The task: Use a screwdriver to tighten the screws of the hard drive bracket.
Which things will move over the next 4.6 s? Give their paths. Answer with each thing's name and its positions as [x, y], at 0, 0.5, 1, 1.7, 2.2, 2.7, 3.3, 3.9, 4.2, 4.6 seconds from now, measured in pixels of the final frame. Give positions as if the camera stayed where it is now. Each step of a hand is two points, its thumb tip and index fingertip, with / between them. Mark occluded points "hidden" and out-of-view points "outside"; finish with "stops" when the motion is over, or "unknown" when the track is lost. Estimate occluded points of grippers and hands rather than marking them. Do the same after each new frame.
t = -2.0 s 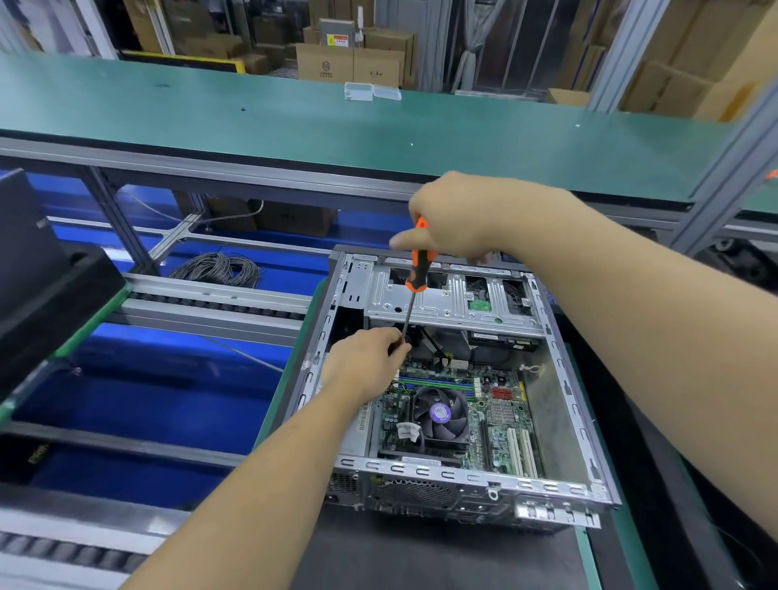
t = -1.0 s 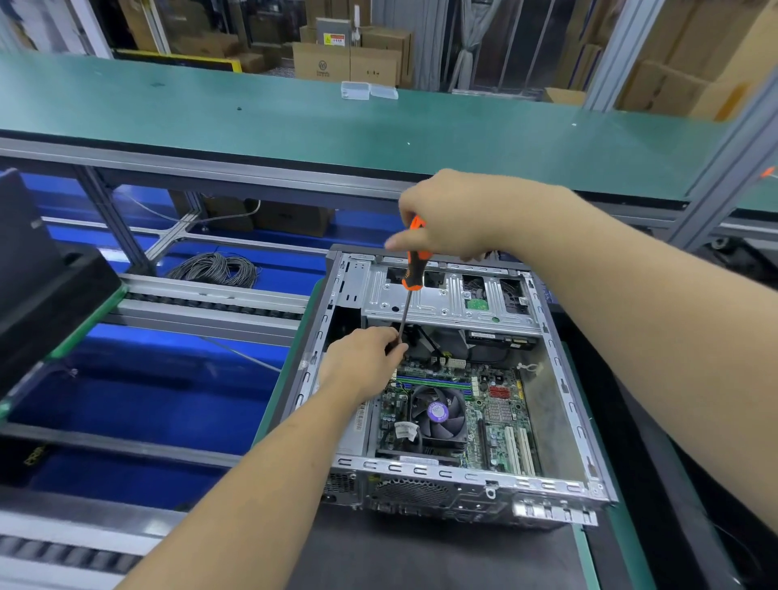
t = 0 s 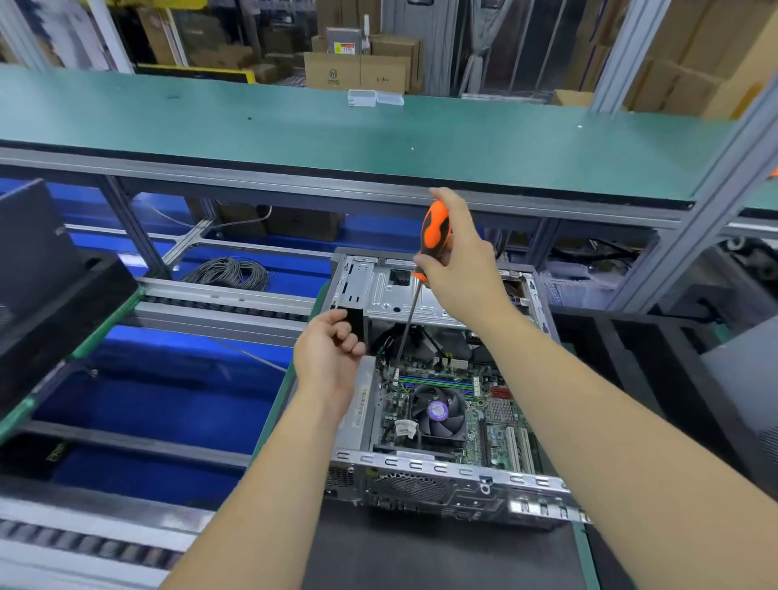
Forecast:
orange and black long screwdriver: [422, 273] [433, 266] [425, 278] [426, 274] [427, 263] [508, 212] [613, 188] [551, 273] [545, 284] [539, 283]
left hand: [339, 335]/[343, 319] [337, 344]/[344, 335] [339, 343]/[346, 333] [339, 342]/[345, 332] [340, 343]/[348, 332] [404, 350]/[418, 347] [455, 361]/[461, 373] [442, 382]/[437, 389] [436, 402]/[430, 401] [433, 403]/[431, 407]
right hand: [419, 258]/[430, 189] [432, 249]/[446, 180] [423, 262]/[435, 202] [426, 255]/[440, 192] [432, 245]/[446, 181] [513, 190]/[551, 104] [622, 153]/[685, 59] [546, 254]/[574, 192] [544, 266]/[570, 207] [537, 263]/[561, 204]

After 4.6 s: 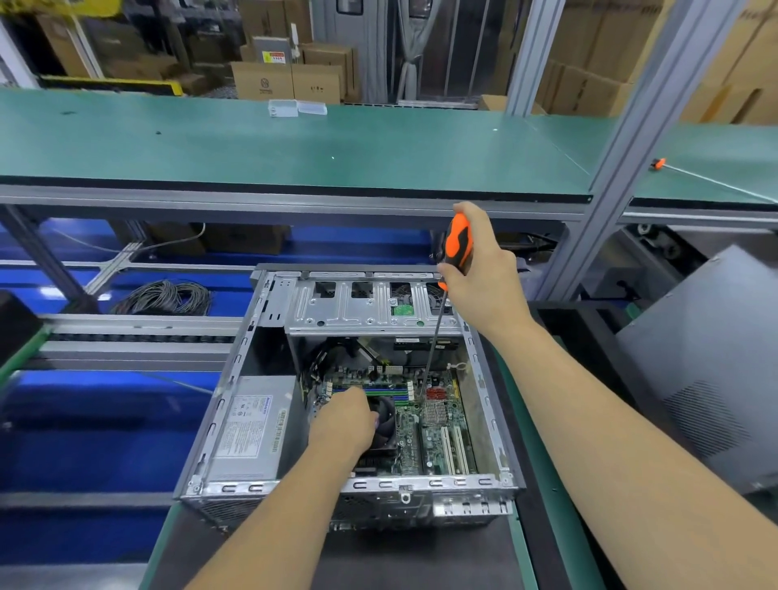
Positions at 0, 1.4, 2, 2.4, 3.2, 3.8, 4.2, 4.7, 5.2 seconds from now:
orange and black long screwdriver: [445, 285] [448, 280] [446, 297] [428, 296] [441, 300] [438, 299] stops
left hand: [363, 414]/[361, 418] [462, 288]/[448, 299] [371, 391]/[366, 412] [375, 398]/[368, 418] stops
right hand: [442, 265]/[454, 207] [434, 259]/[435, 254] [423, 257]/[451, 255] [407, 278]/[422, 262] [421, 268]/[447, 264] [424, 277]/[436, 261] [429, 261]/[437, 261] [435, 256]/[426, 227] [431, 244]/[427, 217]

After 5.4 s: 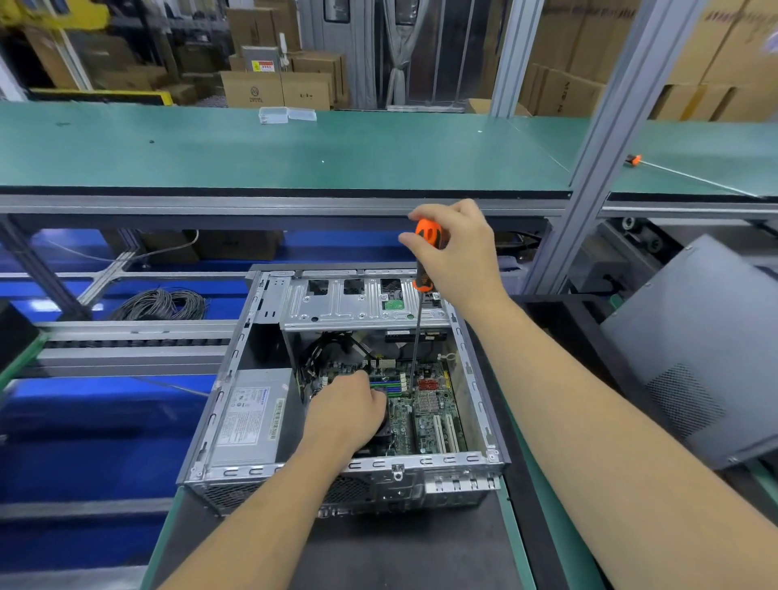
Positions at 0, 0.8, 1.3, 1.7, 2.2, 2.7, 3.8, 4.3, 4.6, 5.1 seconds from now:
orange and black long screwdriver: [423, 286] [424, 284] [453, 207] [459, 191] [460, 268] [460, 283] [460, 283] [462, 277] [460, 288] [457, 284]
left hand: [369, 385]/[362, 401] [361, 387]/[369, 375] [366, 369]/[386, 375] [371, 368]/[376, 382] [382, 375]/[373, 391] [354, 398]/[365, 382] [350, 393]/[359, 381] stops
right hand: [403, 235]/[407, 215] [421, 273]/[426, 202] [449, 188]/[487, 93] [456, 168]/[493, 70] [455, 259]/[461, 190] [457, 274]/[463, 211] [457, 273]/[466, 210] [447, 270]/[469, 217] [445, 232]/[476, 230] [438, 243]/[452, 238]

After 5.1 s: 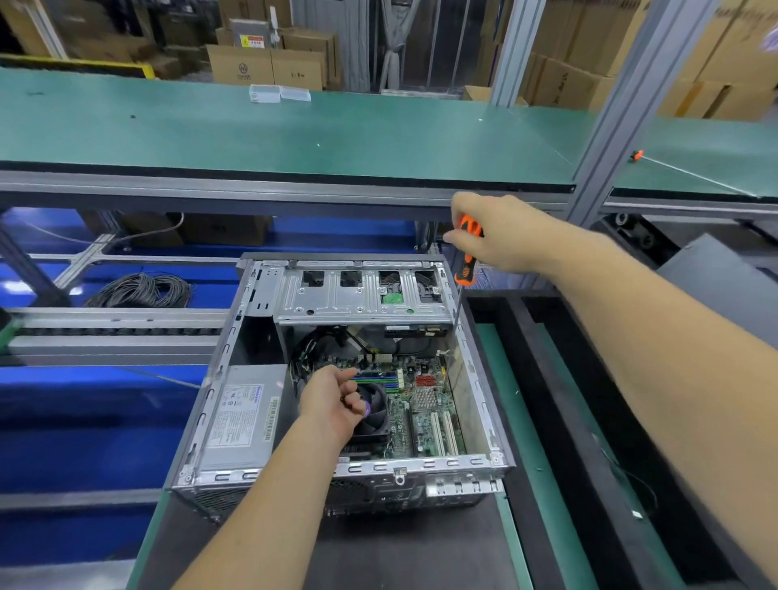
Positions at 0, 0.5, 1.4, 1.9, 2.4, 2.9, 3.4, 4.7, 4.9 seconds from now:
orange and black long screwdriver: [463, 280] [458, 283] [451, 280] [458, 283] [461, 279] [466, 278] [456, 274] [463, 278] [468, 254]
left hand: [346, 384]/[358, 376] [345, 384]/[358, 376] [464, 287]/[453, 300] [468, 286]/[460, 303] [372, 370]/[384, 360] [375, 385]/[383, 371] stops
right hand: [445, 236]/[460, 232] [446, 243]/[450, 240] [415, 241]/[459, 239] [442, 258]/[449, 236] [454, 245]/[442, 223] [462, 226]/[466, 201] [450, 234]/[448, 197] [450, 238]/[457, 202] [448, 249]/[452, 209]

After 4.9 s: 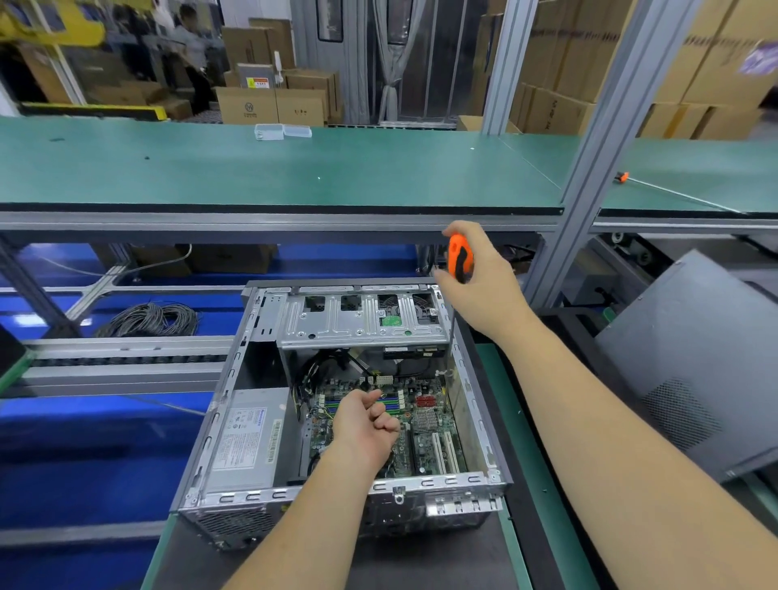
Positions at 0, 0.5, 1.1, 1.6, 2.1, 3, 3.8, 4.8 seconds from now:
orange and black long screwdriver: [458, 277] [460, 287] [463, 282] [461, 283] [460, 283] [448, 305] [450, 299] [452, 289]
right hand: [439, 273]/[441, 236] [454, 275]/[459, 217] [454, 283]/[459, 227] [452, 284]/[452, 233] [453, 284]/[454, 233] [416, 276]/[444, 268] [430, 269]/[431, 236] [443, 276]/[458, 212]

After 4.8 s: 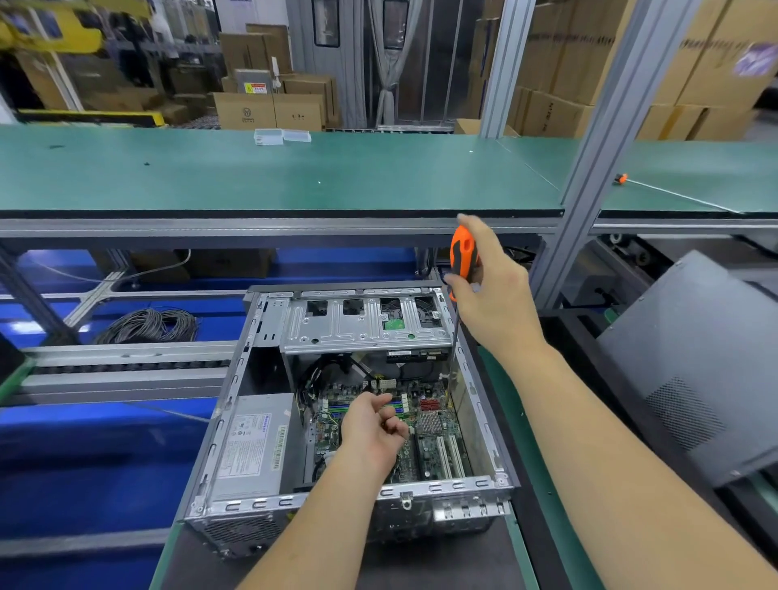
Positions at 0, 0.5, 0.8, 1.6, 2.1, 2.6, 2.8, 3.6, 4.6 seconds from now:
orange and black long screwdriver: [456, 292] [466, 220] [481, 198] [485, 278] [471, 381] [496, 400] [511, 371] [487, 371] [462, 455]
open desktop computer case: [350, 400] [350, 400] [350, 400] [350, 400] [361, 406] [360, 404] [359, 405] [349, 405] [334, 404]
left hand: [387, 410]/[392, 402] [384, 399]/[403, 404] [385, 396]/[389, 412] [402, 375]/[419, 376] [283, 362]/[280, 384] [250, 380]/[242, 400] [253, 426]/[267, 424] [338, 396]/[313, 404] [290, 371]/[274, 395]
right hand: [447, 278]/[461, 215] [465, 179]/[513, 93] [479, 142]/[536, 57] [474, 283]/[471, 254] [462, 394]/[483, 377] [471, 382]/[480, 376] [470, 356]/[474, 347] [462, 386]/[447, 366] [425, 494]/[414, 451]

